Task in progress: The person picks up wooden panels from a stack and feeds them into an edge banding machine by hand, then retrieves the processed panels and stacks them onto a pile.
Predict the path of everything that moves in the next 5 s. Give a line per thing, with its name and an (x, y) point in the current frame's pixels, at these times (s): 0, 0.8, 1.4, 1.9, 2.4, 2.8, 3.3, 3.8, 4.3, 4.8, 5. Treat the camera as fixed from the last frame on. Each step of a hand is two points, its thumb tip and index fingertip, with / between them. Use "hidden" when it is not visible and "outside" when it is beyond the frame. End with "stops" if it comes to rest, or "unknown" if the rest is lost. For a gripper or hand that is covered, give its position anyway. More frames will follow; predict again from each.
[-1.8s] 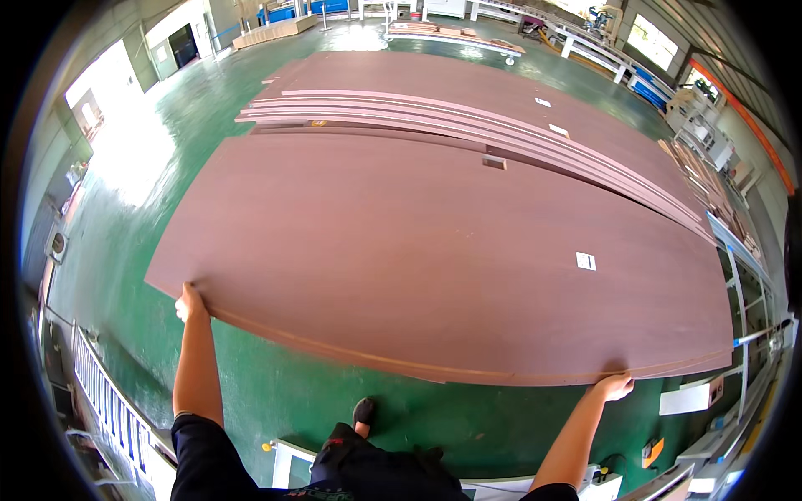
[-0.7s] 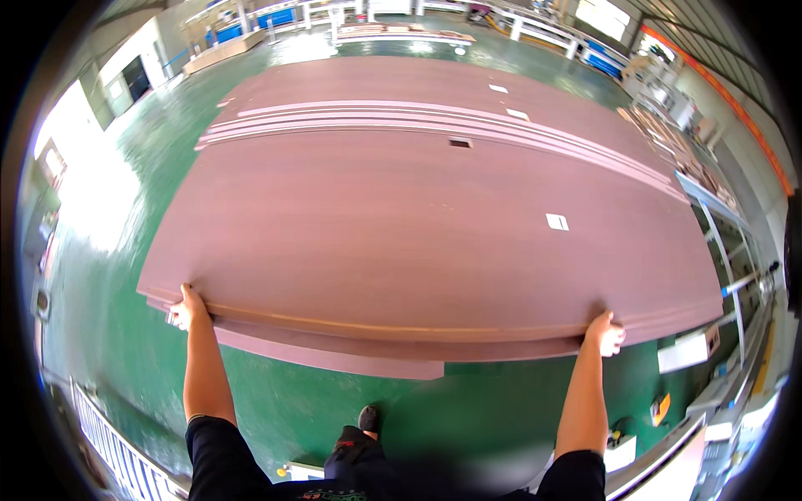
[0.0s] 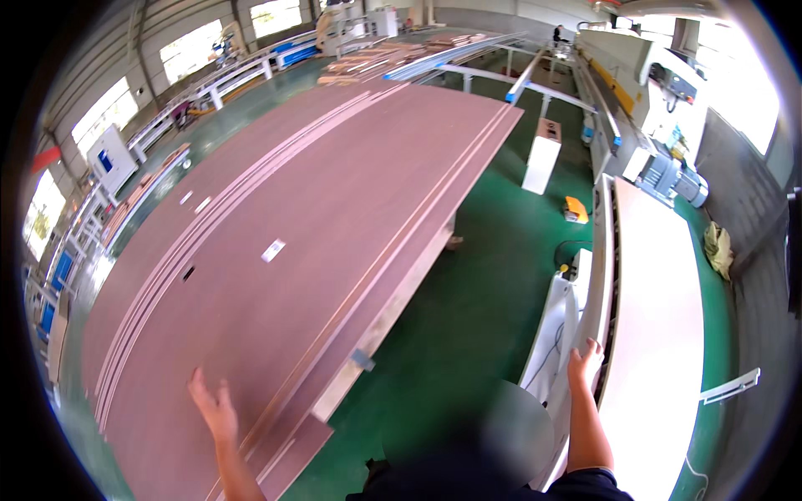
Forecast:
left hand: (219, 385)/(198, 370) (390, 292)/(359, 258) (488, 157)/(475, 137) (495, 203)/(493, 205) (425, 275)/(410, 271) (427, 284)/(413, 276) (410, 292)/(412, 307) (446, 127)/(430, 120) (490, 122)/(484, 112) (477, 120)/(475, 112) (470, 119)/(470, 112)
right hand: (574, 353)/(588, 341) (567, 342)/(574, 330) (559, 254)/(554, 255) (543, 159)/(534, 164) (514, 147)/(500, 149) (513, 148)/(500, 153) (538, 169)/(536, 177) (593, 183)/(599, 176) (617, 239)/(626, 238) (609, 237)/(619, 231) (607, 234)/(617, 227)

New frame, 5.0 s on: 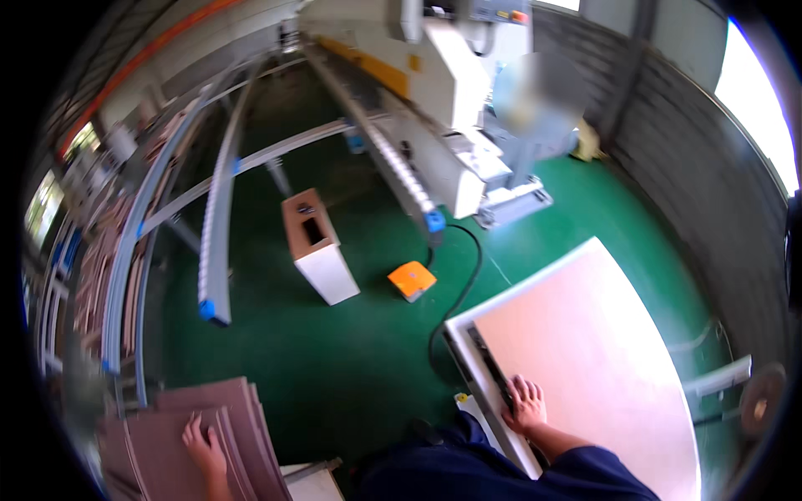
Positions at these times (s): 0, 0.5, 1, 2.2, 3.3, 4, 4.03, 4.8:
left hand: (209, 436)/(197, 422) (196, 423)/(188, 413) (192, 398)/(185, 390) outside unknown
right hand: (504, 411)/(509, 382) (494, 407)/(498, 380) (523, 433)/(535, 411) unknown

